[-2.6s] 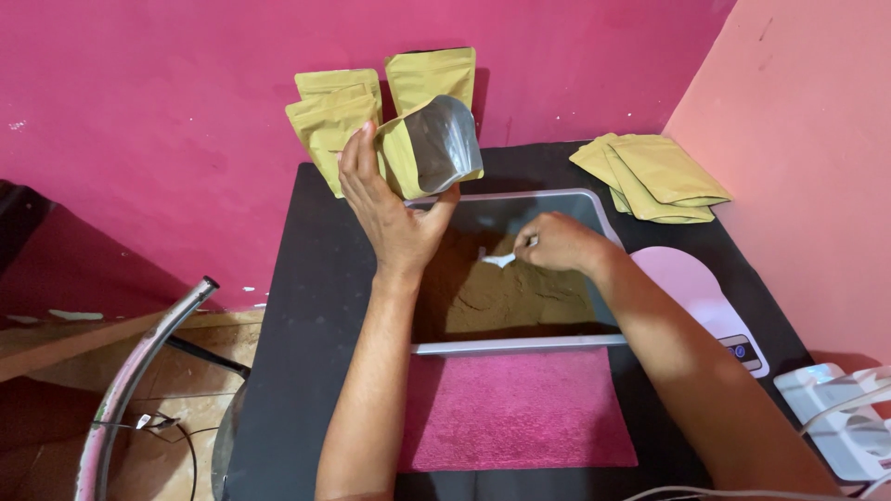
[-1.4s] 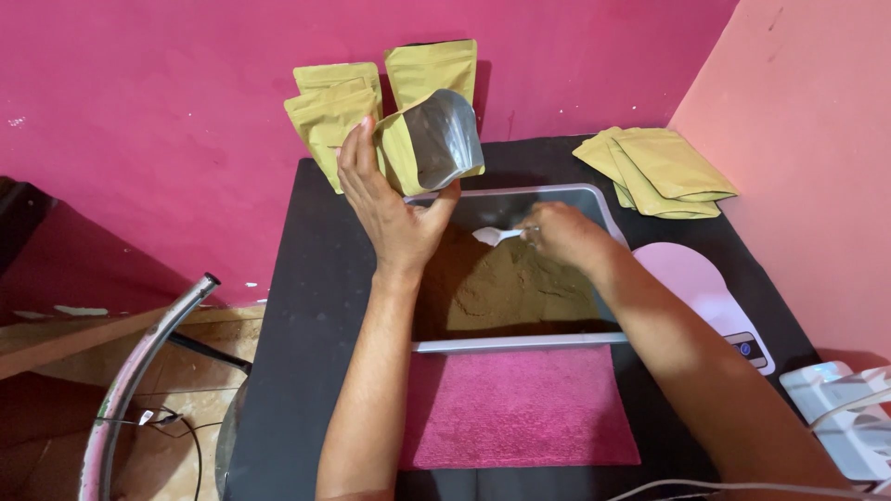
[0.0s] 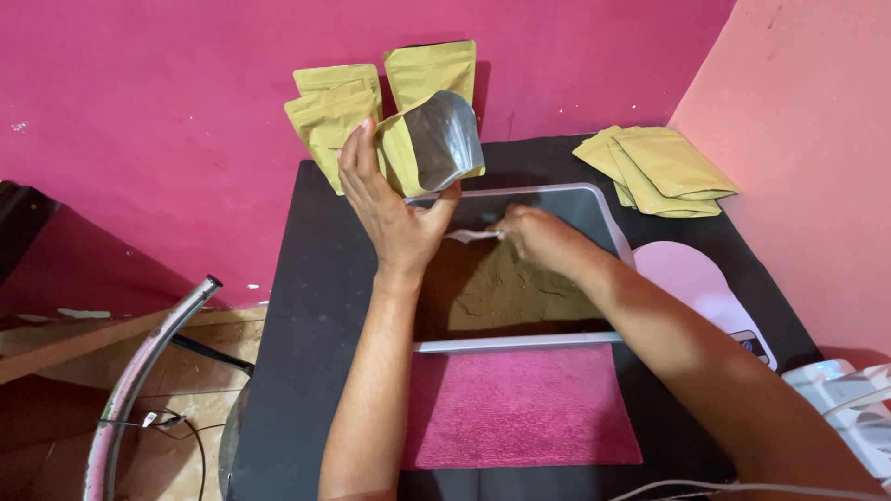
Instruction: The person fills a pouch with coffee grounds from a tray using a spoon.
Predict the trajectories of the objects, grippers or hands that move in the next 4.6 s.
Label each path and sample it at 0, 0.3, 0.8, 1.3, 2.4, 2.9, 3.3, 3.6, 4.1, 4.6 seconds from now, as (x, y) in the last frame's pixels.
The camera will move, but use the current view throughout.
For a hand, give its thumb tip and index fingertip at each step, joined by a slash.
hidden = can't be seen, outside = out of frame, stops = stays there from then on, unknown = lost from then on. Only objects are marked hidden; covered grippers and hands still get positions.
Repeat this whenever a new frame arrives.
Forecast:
white plastic spoon: (480, 235) (479, 263) (485, 283) (490, 214) (497, 284) (477, 257) (480, 234) (492, 231) (500, 284) (490, 268)
right hand: (506, 238)/(496, 237) (489, 256)/(479, 258) (486, 276)/(485, 287) (503, 220)/(497, 211) (492, 273)/(500, 277) (496, 259)/(494, 252) (496, 245)/(489, 234) (516, 235)/(515, 233) (497, 278)/(502, 275) (501, 271)/(499, 266)

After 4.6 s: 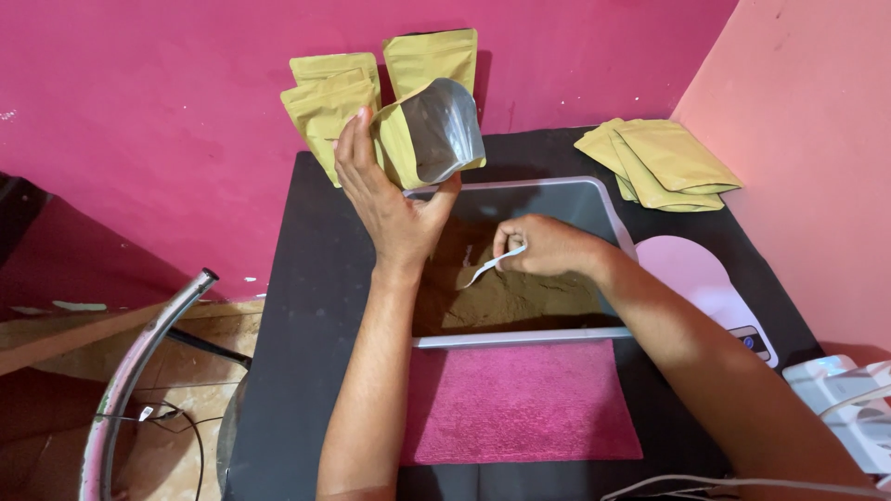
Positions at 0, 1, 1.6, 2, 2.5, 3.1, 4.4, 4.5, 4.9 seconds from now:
yellow foil-lined pouch: (418, 136) (417, 137) (418, 136) (417, 136) (414, 103) (454, 173) (424, 152) (427, 153) (441, 171)
white plastic spoon: (490, 263) (494, 223) (481, 248) (482, 257) (484, 233) (491, 261) (511, 244) (512, 242) (518, 233)
left hand: (453, 163)/(363, 112) (452, 163)/(363, 111) (452, 163)/(364, 111) (452, 163)/(365, 111) (452, 143)/(351, 74) (476, 230)/(409, 113) (448, 202)/(398, 108) (452, 203)/(402, 108) (459, 221)/(433, 130)
right hand: (502, 265)/(500, 261) (515, 228)/(512, 223) (504, 251)/(496, 248) (499, 255)/(489, 244) (508, 221)/(507, 232) (502, 258)/(499, 262) (512, 239)/(529, 235) (512, 236)/(528, 228) (523, 229)/(543, 221)

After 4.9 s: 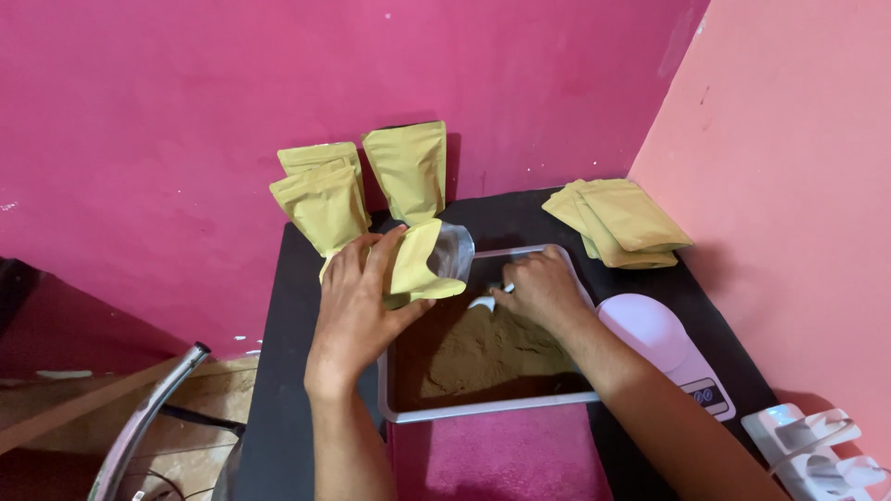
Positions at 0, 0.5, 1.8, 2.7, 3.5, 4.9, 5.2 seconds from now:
white plastic spoon: (490, 299) (484, 328) (497, 341) (492, 313) (491, 345) (482, 352) (490, 335)
left hand: (430, 306)/(402, 228) (444, 315)/(420, 236) (442, 318)/(415, 240) (441, 317)/(413, 239) (439, 315)/(409, 239) stops
right hand: (494, 295)/(512, 287) (485, 308)/(497, 301) (488, 328)/(507, 326) (503, 296)/(513, 300) (480, 330)/(498, 325) (474, 336)/(491, 332) (487, 320)/(499, 319)

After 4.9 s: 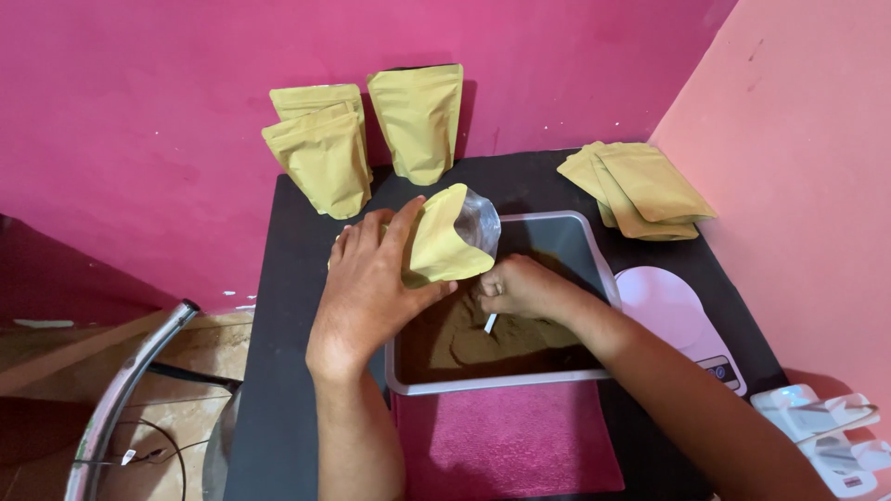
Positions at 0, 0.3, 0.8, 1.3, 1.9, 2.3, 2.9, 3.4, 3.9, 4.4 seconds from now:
white plastic spoon: (490, 323) (498, 305) (500, 266) (493, 316) (512, 292) (506, 321) (533, 287) (522, 342) (490, 338) (486, 308)
right hand: (482, 307)/(500, 303) (495, 289)/(508, 289) (516, 241)/(530, 247) (489, 302)/(501, 298) (505, 267)/(521, 270) (496, 304)/(511, 299) (541, 253)/(541, 262) (528, 350)/(537, 349) (489, 347)/(491, 342) (492, 311)/(491, 310)

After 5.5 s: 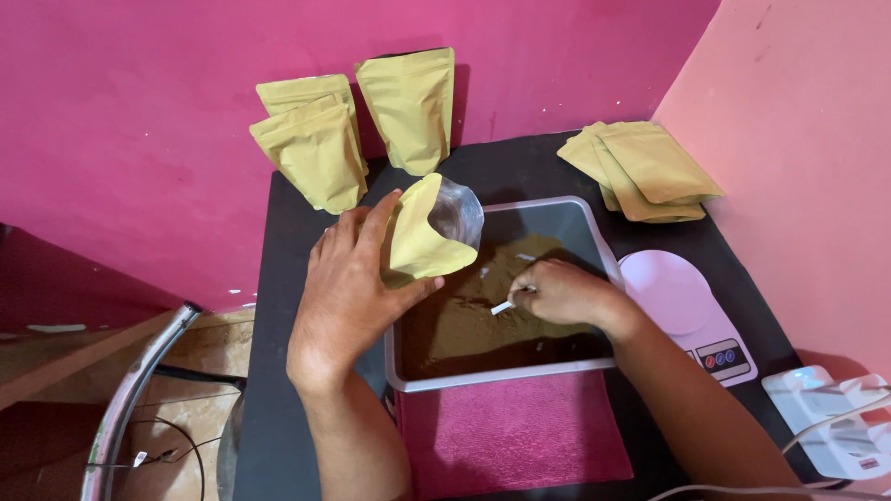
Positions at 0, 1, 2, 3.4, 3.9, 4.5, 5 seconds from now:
white plastic spoon: (503, 306) (500, 263) (515, 267) (506, 252) (500, 316) (509, 321) (505, 251)
right hand: (515, 298)/(511, 302) (525, 259)/(515, 266) (531, 260)/(535, 262) (526, 250)/(526, 251) (513, 302)/(516, 319) (513, 311)/(513, 316) (530, 250)/(530, 255)

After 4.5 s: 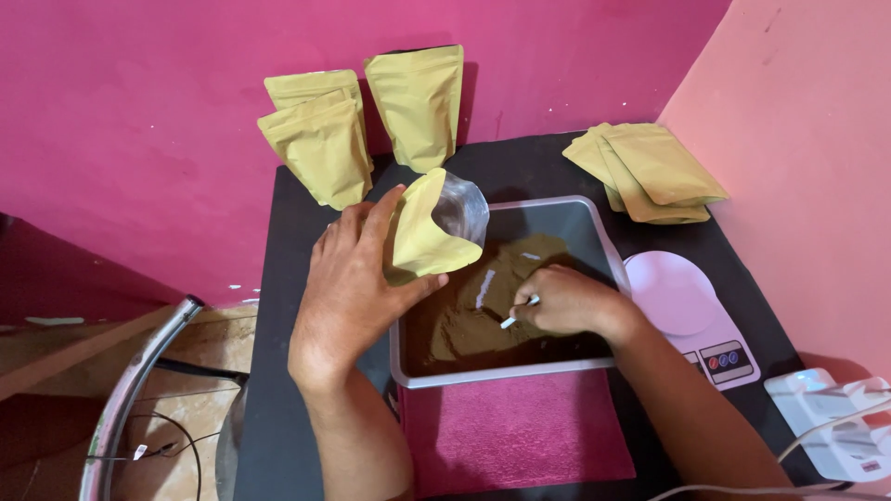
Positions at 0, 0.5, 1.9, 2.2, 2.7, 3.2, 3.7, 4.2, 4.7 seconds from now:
white plastic spoon: (511, 320) (508, 250) (503, 266) (500, 303) (508, 243) (499, 305) (510, 324) (499, 272) (505, 250)
right hand: (516, 311)/(515, 316) (533, 250)/(533, 255) (530, 265)/(525, 271) (522, 297)/(512, 305) (533, 247)/(528, 248) (522, 294)/(512, 305) (528, 309)/(519, 322) (530, 274)/(517, 277) (533, 254)/(523, 250)

